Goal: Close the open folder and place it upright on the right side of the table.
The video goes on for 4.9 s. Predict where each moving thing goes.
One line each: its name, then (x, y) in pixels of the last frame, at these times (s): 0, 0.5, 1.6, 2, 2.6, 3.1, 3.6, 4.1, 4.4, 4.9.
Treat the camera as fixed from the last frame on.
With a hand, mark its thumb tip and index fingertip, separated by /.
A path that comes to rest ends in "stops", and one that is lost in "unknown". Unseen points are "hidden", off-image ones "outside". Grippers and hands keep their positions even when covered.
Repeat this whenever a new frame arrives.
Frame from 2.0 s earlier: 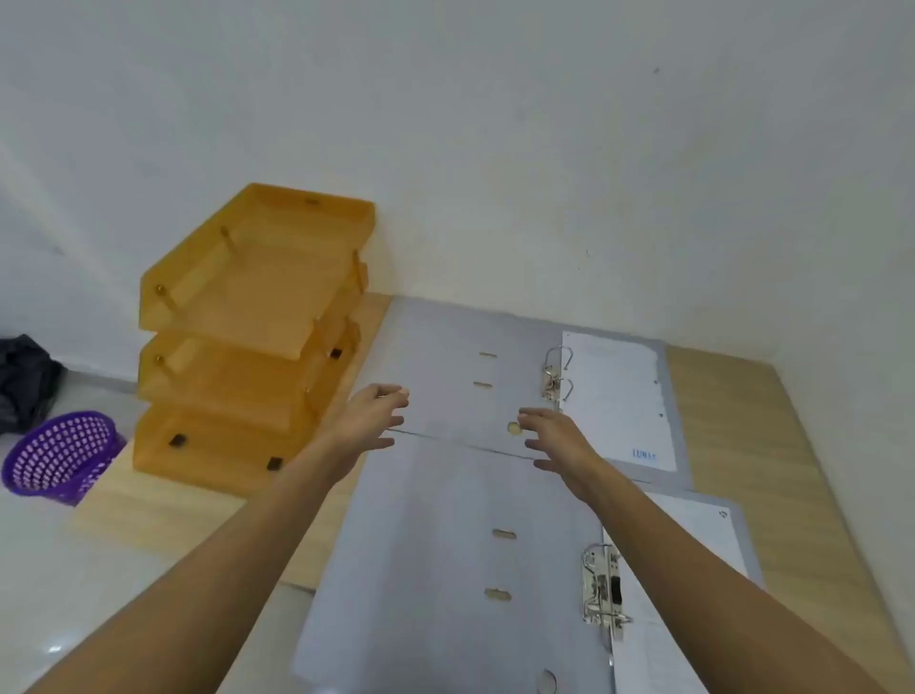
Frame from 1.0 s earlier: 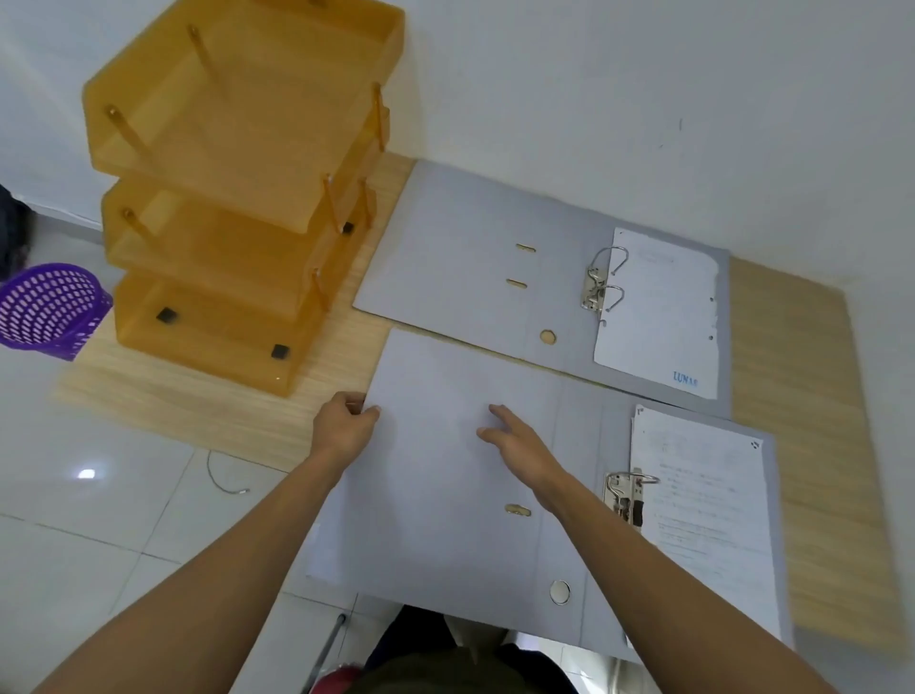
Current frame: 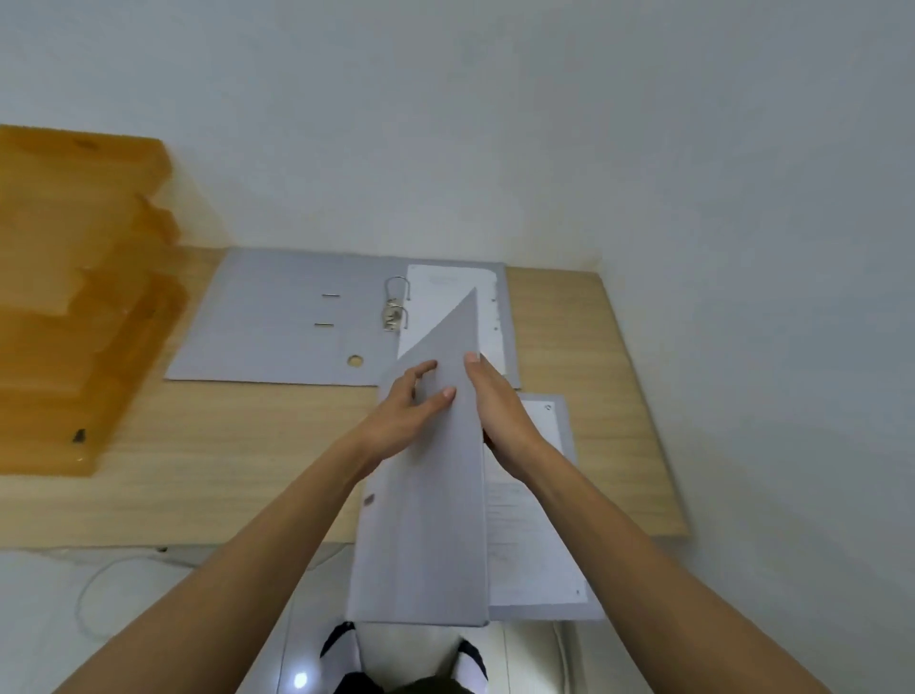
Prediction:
grey lever arch binder: (457, 494) (505, 496) (507, 488) (549, 438) (622, 291) (648, 280) (671, 251) (679, 244) (677, 246) (542, 267)
left hand: (454, 383)/(437, 360) (449, 498)/(408, 455) (443, 428)/(452, 468) (560, 394)/(570, 411) (615, 357)/(597, 272) (634, 342)/(619, 275) (665, 310)/(642, 249) (674, 304)/(647, 243) (670, 303)/(641, 253) (639, 305)/(635, 274)
right hand: (465, 355)/(446, 350) (576, 485)/(591, 444) (523, 471)/(535, 456) (580, 400)/(576, 399) (612, 316)/(647, 277) (664, 324)/(670, 296) (692, 294)/(698, 277) (687, 308)/(715, 279) (684, 310)/(713, 278) (667, 317)/(688, 289)

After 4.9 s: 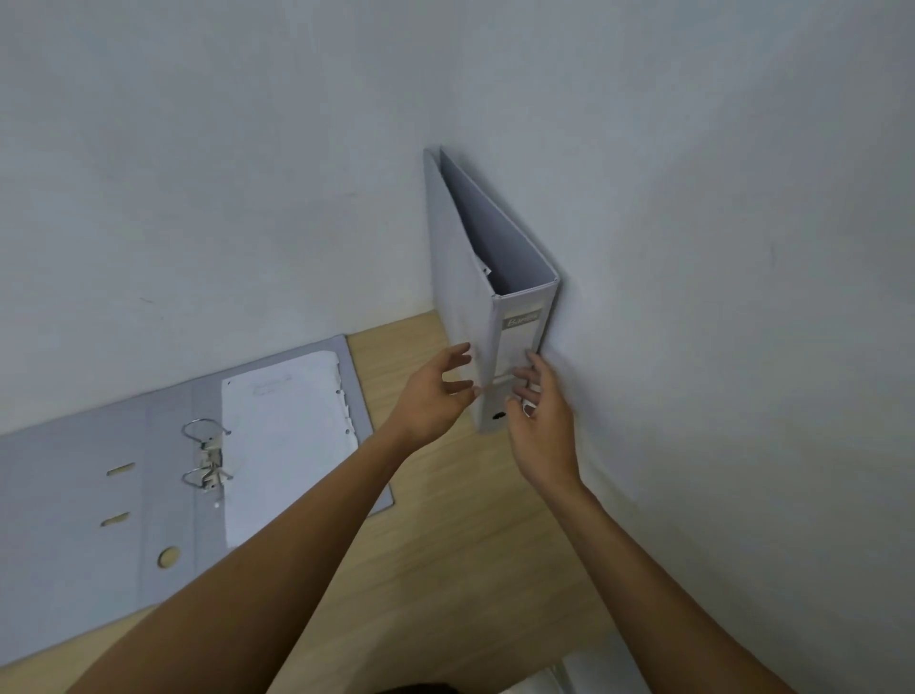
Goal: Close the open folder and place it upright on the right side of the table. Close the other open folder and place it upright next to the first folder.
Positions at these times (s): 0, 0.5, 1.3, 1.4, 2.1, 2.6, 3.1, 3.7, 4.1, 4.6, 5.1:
grey lever arch binder: (172, 479) (172, 479) (172, 479) (195, 484) (178, 481) (223, 461) (300, 463) (335, 479) (325, 483) (333, 475) (327, 411)
left hand: (476, 388)/(464, 343) (239, 465)/(248, 442) outside outside outside (54, 486)/(98, 447) (217, 531)/(200, 509) (270, 545)/(220, 529) (282, 546)/(233, 539) (266, 473)/(318, 468) (365, 484)/(350, 426)
right hand: (510, 397)/(524, 351) (315, 455)/(316, 422) (98, 577)/(113, 538) (96, 582)/(115, 540) outside (50, 431)/(103, 413) (317, 458)/(309, 423) (379, 502)/(409, 441) (351, 519)/(366, 479) (321, 458)/(344, 432) (318, 439)/(347, 375)

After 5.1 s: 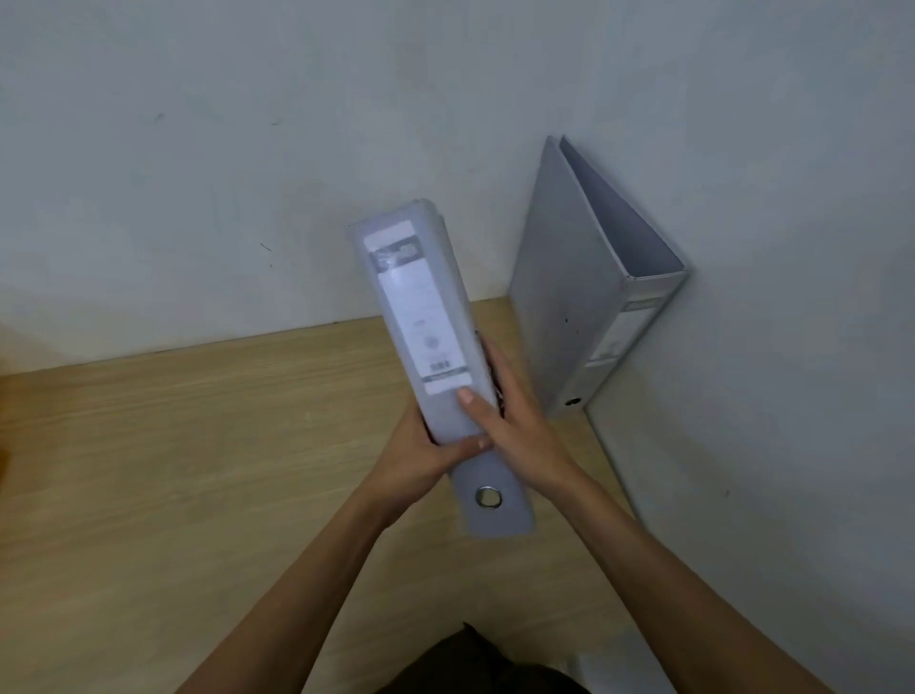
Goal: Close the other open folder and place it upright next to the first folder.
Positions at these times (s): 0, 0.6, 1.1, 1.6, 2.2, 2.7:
grey lever arch binder: (443, 365) (544, 331) (565, 295) (562, 280) (565, 279) (548, 277)
left hand: (488, 433)/(469, 380) (551, 436)/(511, 357) (559, 392)/(522, 311) (551, 378)/(519, 308) (541, 383)/(509, 313) (390, 380)/(353, 313)
right hand: (458, 383)/(474, 332) (563, 413)/(560, 373) (580, 371)/(586, 358) (573, 354)/(585, 366) (583, 366)/(588, 361) (470, 372)/(467, 369)

